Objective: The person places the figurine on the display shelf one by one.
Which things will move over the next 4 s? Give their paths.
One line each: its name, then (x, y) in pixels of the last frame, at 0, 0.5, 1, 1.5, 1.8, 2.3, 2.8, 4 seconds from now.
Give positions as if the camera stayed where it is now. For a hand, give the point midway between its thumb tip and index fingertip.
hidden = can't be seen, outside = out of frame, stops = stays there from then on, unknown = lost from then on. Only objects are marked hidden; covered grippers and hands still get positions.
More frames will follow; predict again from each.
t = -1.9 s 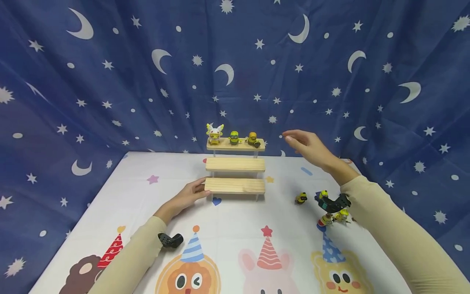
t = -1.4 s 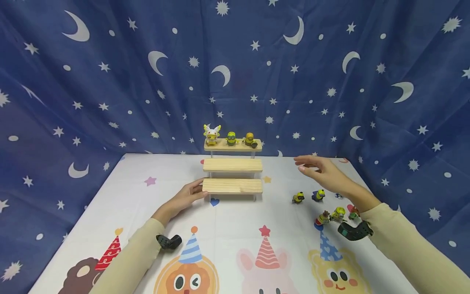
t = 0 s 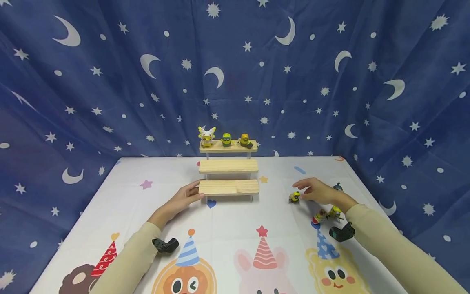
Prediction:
yellow and black minion figurine: (295, 197) (294, 197) (287, 186) (265, 169) (247, 165) (213, 161) (206, 160) (206, 161)
right hand: (295, 192) (293, 196) (285, 183) (265, 165) (247, 162) (213, 158) (205, 155) (206, 155)

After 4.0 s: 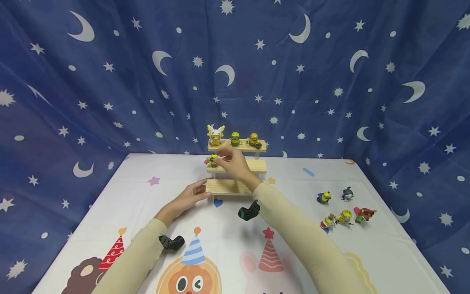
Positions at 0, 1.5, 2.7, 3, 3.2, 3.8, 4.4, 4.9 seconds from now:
brown-headed figurine in white suit: (328, 222) (328, 222) (328, 222) (328, 222) (328, 222) (329, 223) (301, 203) (273, 184)
right hand: (214, 154) (296, 180) (328, 213) (329, 215) (330, 217) (327, 218) (300, 197) (272, 178)

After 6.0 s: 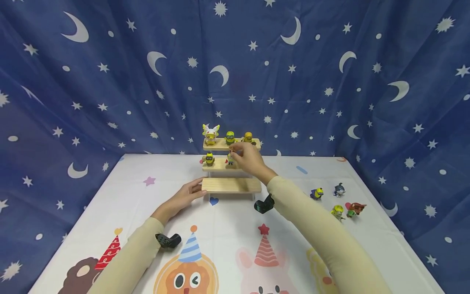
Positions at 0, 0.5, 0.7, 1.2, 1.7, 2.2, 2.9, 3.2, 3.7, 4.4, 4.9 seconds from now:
right hand: (228, 150) (226, 153) (225, 153) (228, 152) (241, 149) (264, 162) (303, 177) (321, 185) (341, 197) (341, 206) (338, 207)

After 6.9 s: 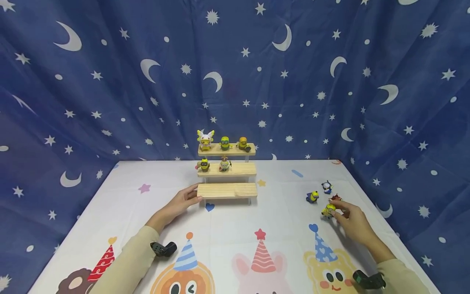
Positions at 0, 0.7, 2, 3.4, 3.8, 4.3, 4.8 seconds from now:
yellow and gray minion figurine: (329, 211) (303, 191) (250, 163) (242, 164) stops
right hand: (329, 206) (303, 185) (251, 160) (243, 160) (242, 160) (243, 159) (253, 160)

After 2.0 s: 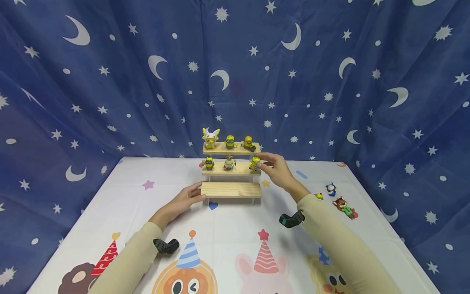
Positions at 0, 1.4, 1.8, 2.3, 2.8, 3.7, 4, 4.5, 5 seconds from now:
right hand: (256, 160) (247, 159) (247, 159) (248, 159) (258, 160) (279, 172) (293, 174) (318, 179) (318, 190)

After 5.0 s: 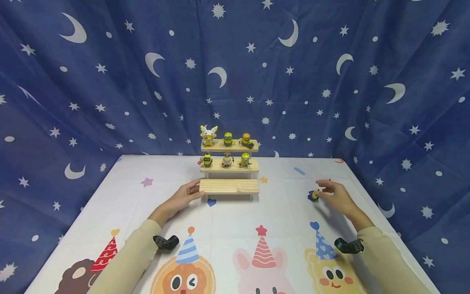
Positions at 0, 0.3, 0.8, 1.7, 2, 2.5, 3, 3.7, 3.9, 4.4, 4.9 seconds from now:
yellow and blue minion figurine: (314, 195) (314, 195) (314, 195) (301, 188) (294, 187) (282, 186) (261, 185) (229, 183) (220, 183) (207, 181) (205, 182)
right hand: (315, 186) (314, 191) (315, 191) (303, 184) (295, 182) (281, 182) (261, 182) (228, 179) (218, 179) (205, 178) (203, 179)

